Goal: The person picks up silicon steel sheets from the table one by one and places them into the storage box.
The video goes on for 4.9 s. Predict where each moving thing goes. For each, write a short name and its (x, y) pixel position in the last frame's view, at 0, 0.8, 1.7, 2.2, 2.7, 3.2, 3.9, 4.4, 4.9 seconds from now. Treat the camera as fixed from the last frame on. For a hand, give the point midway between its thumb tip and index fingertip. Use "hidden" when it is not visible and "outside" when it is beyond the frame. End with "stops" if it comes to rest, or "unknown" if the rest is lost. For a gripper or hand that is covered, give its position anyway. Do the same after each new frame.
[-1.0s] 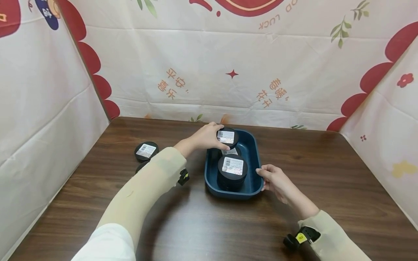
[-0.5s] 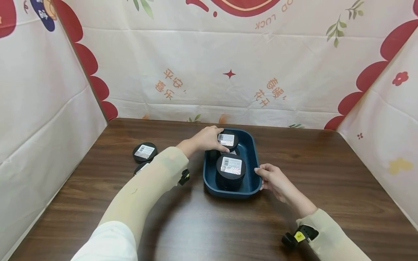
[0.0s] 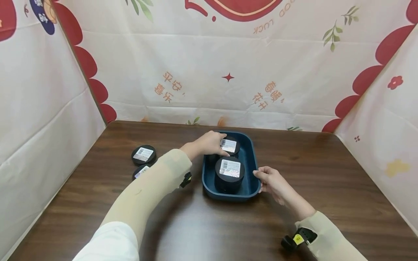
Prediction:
left hand: (235, 145) (232, 148) (232, 147) (236, 144) (228, 138) unknown

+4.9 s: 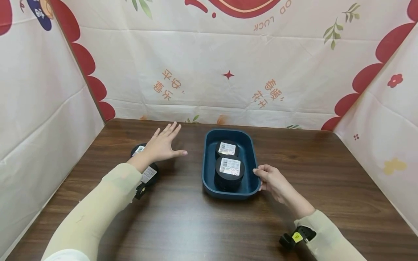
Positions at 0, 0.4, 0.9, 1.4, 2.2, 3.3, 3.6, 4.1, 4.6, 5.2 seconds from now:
black round disc with white label: (138, 151) (138, 151) (138, 151) (138, 151) (138, 151) (138, 151) (143, 153) (144, 152) (146, 151) (148, 146)

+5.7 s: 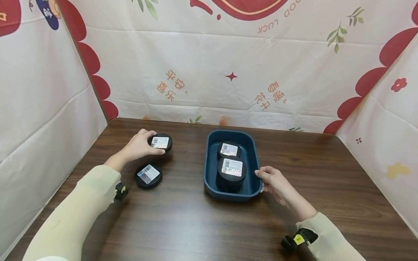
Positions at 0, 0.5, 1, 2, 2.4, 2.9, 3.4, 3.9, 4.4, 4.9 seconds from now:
black round disc with white label: (161, 143) (172, 142) (183, 141) (212, 138) (219, 142) (227, 143) (231, 147) stops
left hand: (167, 142) (179, 141) (190, 139) (217, 138) (226, 141) (233, 141) (237, 145) (237, 145) (237, 145) (238, 142)

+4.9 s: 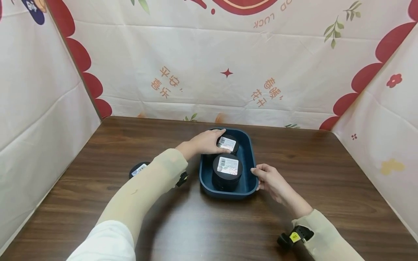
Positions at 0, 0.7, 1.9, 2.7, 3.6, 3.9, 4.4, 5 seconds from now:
left hand: (234, 140) (222, 135) (191, 134) (169, 139) (152, 148) (148, 153) (144, 162) (143, 170)

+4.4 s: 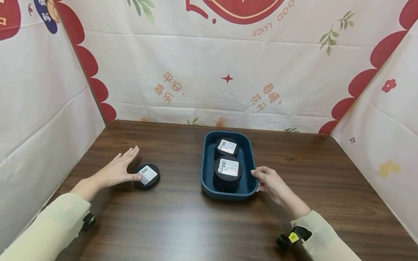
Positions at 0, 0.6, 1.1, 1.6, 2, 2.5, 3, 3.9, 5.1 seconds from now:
black round disc with white label: (147, 176) (147, 176) (147, 176) (146, 176) (146, 176) (146, 177) (149, 176) (171, 162) (206, 145)
left hand: (147, 163) (146, 171) (151, 174) (152, 175) (152, 175) (154, 176) (157, 174) (180, 161) (214, 143)

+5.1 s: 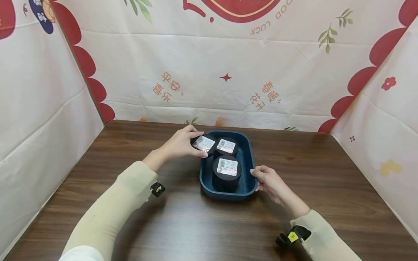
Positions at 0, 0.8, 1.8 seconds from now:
black round disc with white label: (204, 144) (219, 140) (229, 142)
left hand: (213, 143) (226, 138) (236, 140)

